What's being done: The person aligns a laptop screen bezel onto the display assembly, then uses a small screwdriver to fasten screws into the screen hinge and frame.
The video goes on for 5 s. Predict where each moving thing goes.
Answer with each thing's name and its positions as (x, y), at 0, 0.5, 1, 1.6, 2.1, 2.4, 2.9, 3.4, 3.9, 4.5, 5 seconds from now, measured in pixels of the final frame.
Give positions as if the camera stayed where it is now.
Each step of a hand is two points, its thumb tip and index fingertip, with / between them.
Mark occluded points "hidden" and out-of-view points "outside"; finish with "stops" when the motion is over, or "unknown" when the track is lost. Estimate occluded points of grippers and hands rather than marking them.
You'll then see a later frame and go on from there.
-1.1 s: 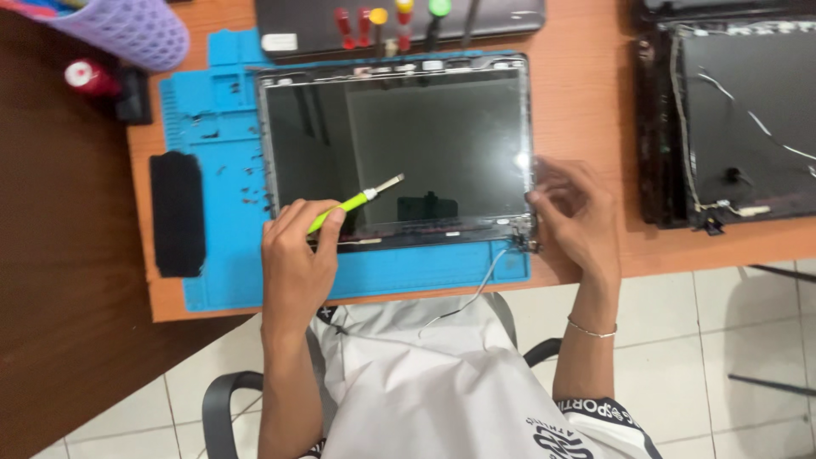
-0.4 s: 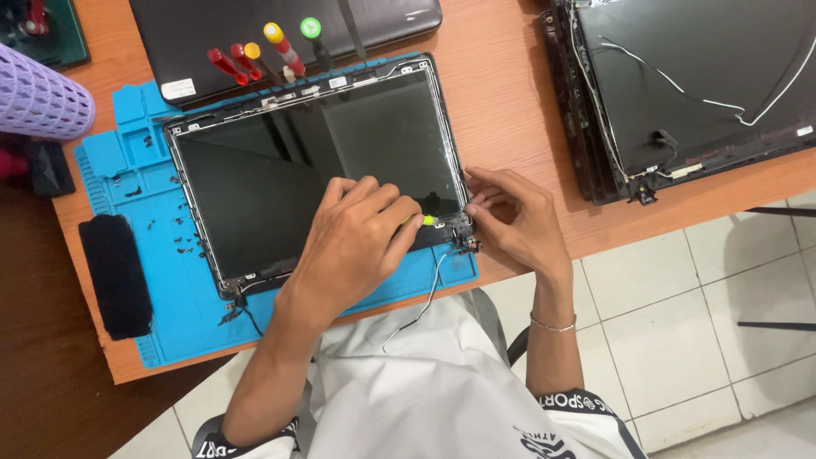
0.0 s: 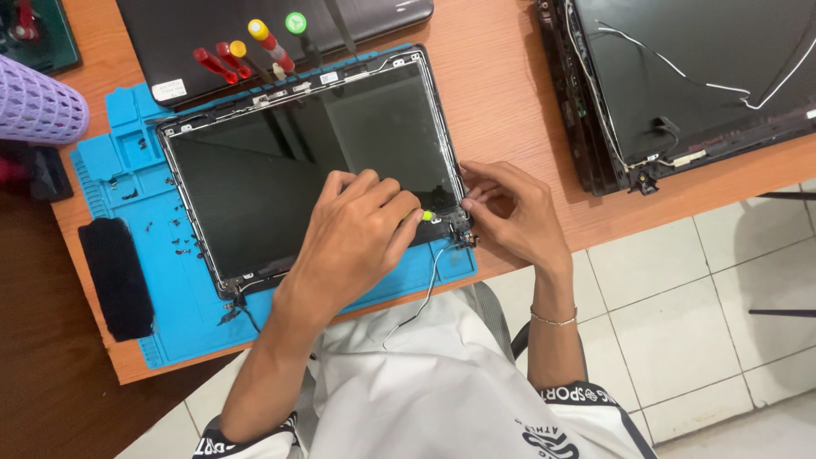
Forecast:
left hand: (416, 218)/(408, 215) (438, 217)/(435, 214) (452, 227)/(451, 227) (440, 235)/(460, 211) (440, 237)/(455, 216) (453, 236)/(455, 215) (444, 230)/(455, 218) (434, 228)/(446, 211) (439, 234)/(456, 206) (446, 236)/(462, 216) (447, 225)/(455, 216)

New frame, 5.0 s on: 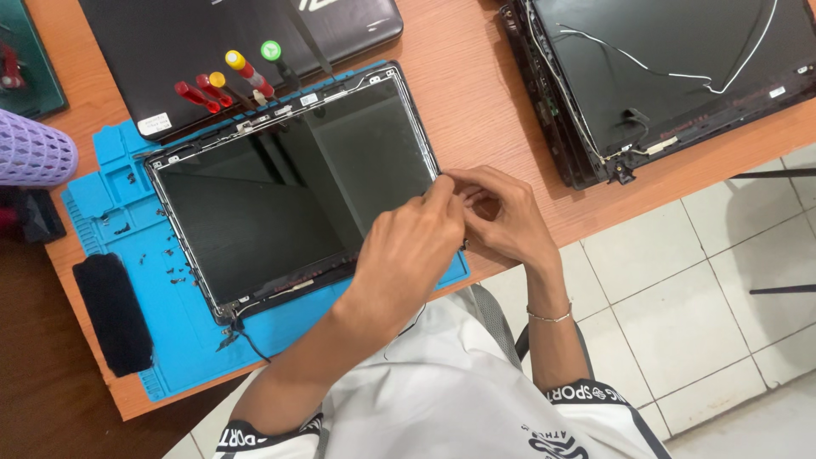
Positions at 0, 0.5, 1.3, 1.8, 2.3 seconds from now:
left hand: (431, 230)/(437, 220) (424, 233)/(433, 217) (418, 243)/(427, 230) (425, 234)/(429, 227) (423, 230)/(400, 233)

